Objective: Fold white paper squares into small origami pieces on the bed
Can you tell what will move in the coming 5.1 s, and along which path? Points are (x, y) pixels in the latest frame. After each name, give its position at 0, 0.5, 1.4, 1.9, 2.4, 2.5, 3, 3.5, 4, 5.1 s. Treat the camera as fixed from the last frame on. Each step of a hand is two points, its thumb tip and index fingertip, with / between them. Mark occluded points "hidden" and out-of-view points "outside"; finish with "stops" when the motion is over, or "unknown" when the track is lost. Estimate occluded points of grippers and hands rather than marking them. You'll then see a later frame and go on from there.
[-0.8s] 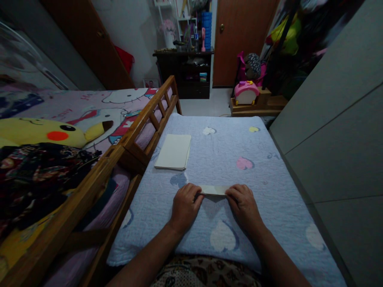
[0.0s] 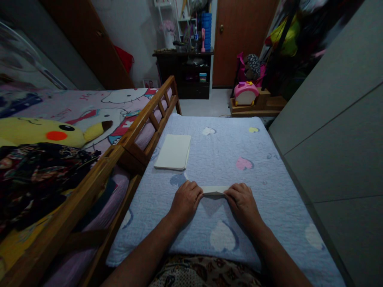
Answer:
left hand: (203, 194)/(202, 197) (202, 194)/(202, 197) (199, 191)/(202, 192) (199, 191)/(202, 193) (201, 193)/(202, 194) (201, 194)/(203, 196) (201, 193)/(202, 195) (201, 194)/(203, 196) (201, 194)/(200, 184) (208, 184)/(207, 183)
right hand: (225, 193)/(222, 196) (227, 193)/(225, 195) (231, 194)/(228, 195) (229, 195)/(226, 187) (227, 196)/(227, 193) (227, 195)/(229, 191) (229, 194)/(233, 191) (228, 194)/(227, 196) (229, 192)/(230, 188) (225, 192)/(227, 191)

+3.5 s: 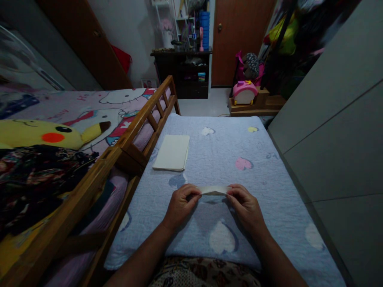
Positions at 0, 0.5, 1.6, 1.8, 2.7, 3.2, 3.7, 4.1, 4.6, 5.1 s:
small folded white paper: (214, 191) (214, 191) (215, 187) (213, 187) (209, 187) (208, 192) (211, 191) (218, 190) (213, 198) (217, 197)
left hand: (200, 195)/(202, 197) (200, 195)/(199, 185) (207, 185)/(206, 184) (206, 183)/(204, 181) (209, 190)/(207, 181) (211, 195)/(211, 187) (212, 194)/(212, 190) (204, 186)/(208, 184) (214, 194)/(217, 185) (211, 188)/(213, 184)
right hand: (228, 195)/(226, 197) (228, 193)/(229, 189) (224, 193)/(226, 192) (221, 196)/(222, 190) (221, 198)/(216, 189) (221, 201)/(210, 192) (219, 198)/(215, 190) (226, 193)/(220, 193) (228, 202)/(216, 199) (219, 191)/(216, 186)

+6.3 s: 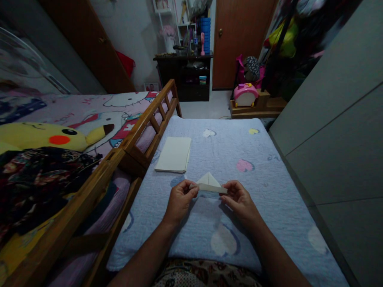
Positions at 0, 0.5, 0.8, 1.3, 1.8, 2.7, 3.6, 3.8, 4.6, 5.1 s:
small folded white paper: (209, 184) (212, 187) (214, 189) (214, 188) (213, 187) (214, 188) (214, 190) stops
left hand: (200, 188)/(197, 188) (204, 190)/(201, 194) (203, 191)/(198, 192) (199, 192)/(199, 193) (201, 192)/(200, 186) (204, 190)/(202, 190) (203, 193)/(203, 196) (202, 193)/(203, 196) (206, 195)/(206, 201) (206, 194)/(200, 204)
right hand: (221, 197)/(225, 190) (225, 193)/(225, 197) (226, 192)/(229, 195) (229, 190)/(233, 193) (226, 193)/(229, 190) (227, 192)/(229, 190) (228, 191)/(229, 189) (227, 192)/(227, 190) (224, 192)/(225, 201) (226, 192)/(223, 198)

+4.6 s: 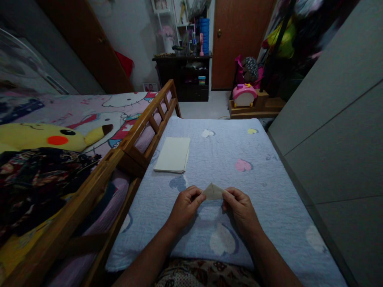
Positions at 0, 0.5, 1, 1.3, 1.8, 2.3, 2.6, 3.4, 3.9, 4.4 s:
small folded white paper: (213, 192) (213, 191) (213, 185) (216, 185) (219, 184) (221, 181) (219, 184) (222, 183) (216, 186) (216, 190)
left hand: (205, 195)/(205, 201) (205, 194)/(199, 204) (204, 187)/(202, 194) (213, 192)/(212, 176) (219, 190)/(222, 182) (219, 191)/(225, 183) (216, 188)/(221, 180) (212, 188)/(219, 176) (212, 185)/(216, 176) (213, 189)/(217, 178)
right hand: (223, 192)/(223, 201) (225, 192)/(221, 197) (225, 187)/(225, 196) (223, 181)/(225, 192) (218, 187)/(219, 184) (218, 186)/(218, 185) (219, 187)/(215, 185) (219, 186)/(218, 192) (222, 188)/(221, 185) (226, 190)/(219, 185)

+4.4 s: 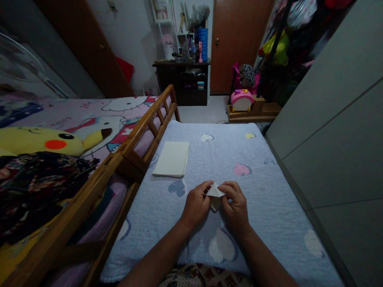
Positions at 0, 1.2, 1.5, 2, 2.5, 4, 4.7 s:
small folded white paper: (215, 195) (215, 197) (216, 197) (217, 201) (222, 201) (219, 189) (216, 183)
left hand: (212, 194)/(216, 183) (216, 195)/(212, 188) (214, 200)/(213, 189) (212, 182)/(211, 185) (216, 187)/(215, 191) (222, 175)/(222, 180) (217, 171)/(216, 176)
right hand: (224, 194)/(217, 189) (219, 195)/(215, 190) (221, 195)/(216, 189) (215, 197)/(217, 196) (220, 197)/(220, 195) (221, 181)/(218, 181) (221, 184)/(218, 177)

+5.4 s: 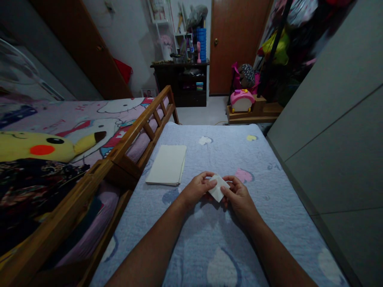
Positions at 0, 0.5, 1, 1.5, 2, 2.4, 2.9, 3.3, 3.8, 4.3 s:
small folded white paper: (218, 187) (216, 186) (213, 189) stops
left hand: (218, 182)/(216, 178) (218, 188)/(215, 177) (213, 191)/(213, 176) (206, 196)/(207, 193) (202, 203)/(209, 193) (204, 206)/(210, 196) (203, 208)/(210, 198) (202, 209)/(211, 198) stops
right hand: (220, 186)/(222, 181) (219, 186)/(222, 180) (221, 190)/(215, 188) (217, 194)/(210, 192) (217, 195)/(210, 191) (215, 196)/(204, 187) (213, 197)/(207, 184) (223, 190)/(216, 178) (219, 186)/(221, 173) (218, 179)/(225, 171)

